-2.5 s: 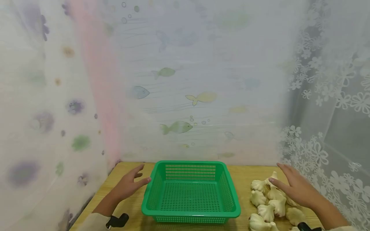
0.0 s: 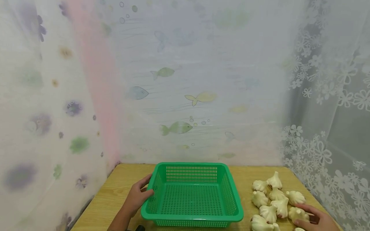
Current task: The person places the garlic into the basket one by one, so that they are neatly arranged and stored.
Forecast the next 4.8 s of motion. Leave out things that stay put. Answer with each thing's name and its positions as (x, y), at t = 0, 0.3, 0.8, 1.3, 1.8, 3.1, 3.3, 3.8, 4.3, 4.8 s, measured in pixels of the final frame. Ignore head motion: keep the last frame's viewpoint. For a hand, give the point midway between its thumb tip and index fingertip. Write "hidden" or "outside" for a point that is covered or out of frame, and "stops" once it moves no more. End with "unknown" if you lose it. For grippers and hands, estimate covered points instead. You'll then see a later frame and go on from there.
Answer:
white garlic bulb: (298, 215) (298, 212) (295, 198) (276, 183) (248, 172) (199, 174) (193, 176) (184, 177) (176, 181) (171, 181)
right hand: (291, 210) (292, 206) (289, 193) (271, 178) (245, 169) (196, 172) (190, 174) (182, 176) (174, 179) (169, 179)

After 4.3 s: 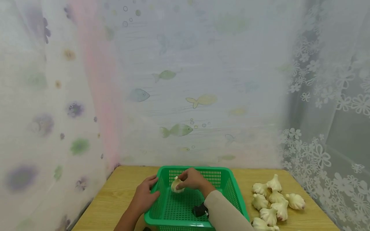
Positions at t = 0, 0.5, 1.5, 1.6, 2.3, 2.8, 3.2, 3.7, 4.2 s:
white garlic bulb: (177, 186) (172, 186) (171, 186) (171, 186) (171, 188) stops
right hand: (175, 184) (170, 184) (169, 184) (169, 184) (171, 183) (175, 179) (181, 176) (199, 177) (225, 186)

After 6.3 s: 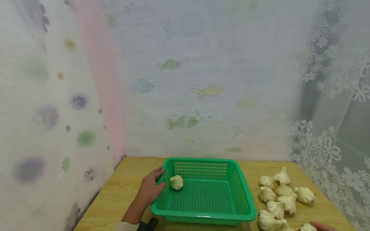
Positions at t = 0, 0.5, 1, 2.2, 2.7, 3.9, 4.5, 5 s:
white garlic bulb: hidden hidden (295, 217) (286, 197) (268, 182) (213, 165) (201, 164) (196, 171)

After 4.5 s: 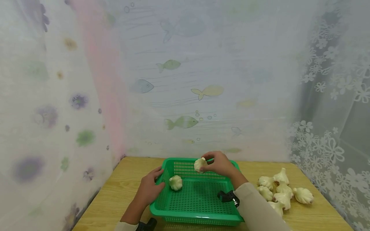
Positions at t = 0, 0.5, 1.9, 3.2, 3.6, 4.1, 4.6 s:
white garlic bulb: (201, 165) (196, 171) (190, 179) (188, 182) stops
right hand: (198, 164) (194, 170) (189, 177) (188, 178) (187, 178) (188, 174) (192, 168)

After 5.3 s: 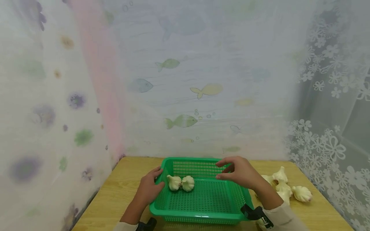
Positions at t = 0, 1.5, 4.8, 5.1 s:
white garlic bulb: (284, 226) (284, 226) hidden (293, 204)

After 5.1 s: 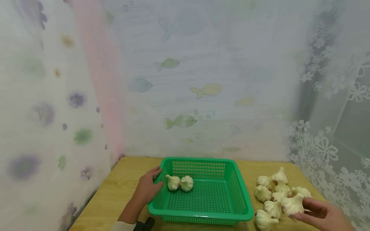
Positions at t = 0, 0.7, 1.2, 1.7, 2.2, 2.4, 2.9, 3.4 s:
white garlic bulb: (293, 205) (241, 173) (217, 167) (205, 169) (200, 178) (199, 179) stops
right hand: (294, 202) (243, 172) (215, 168) (204, 172) (203, 180) (203, 179) (202, 181) (202, 182)

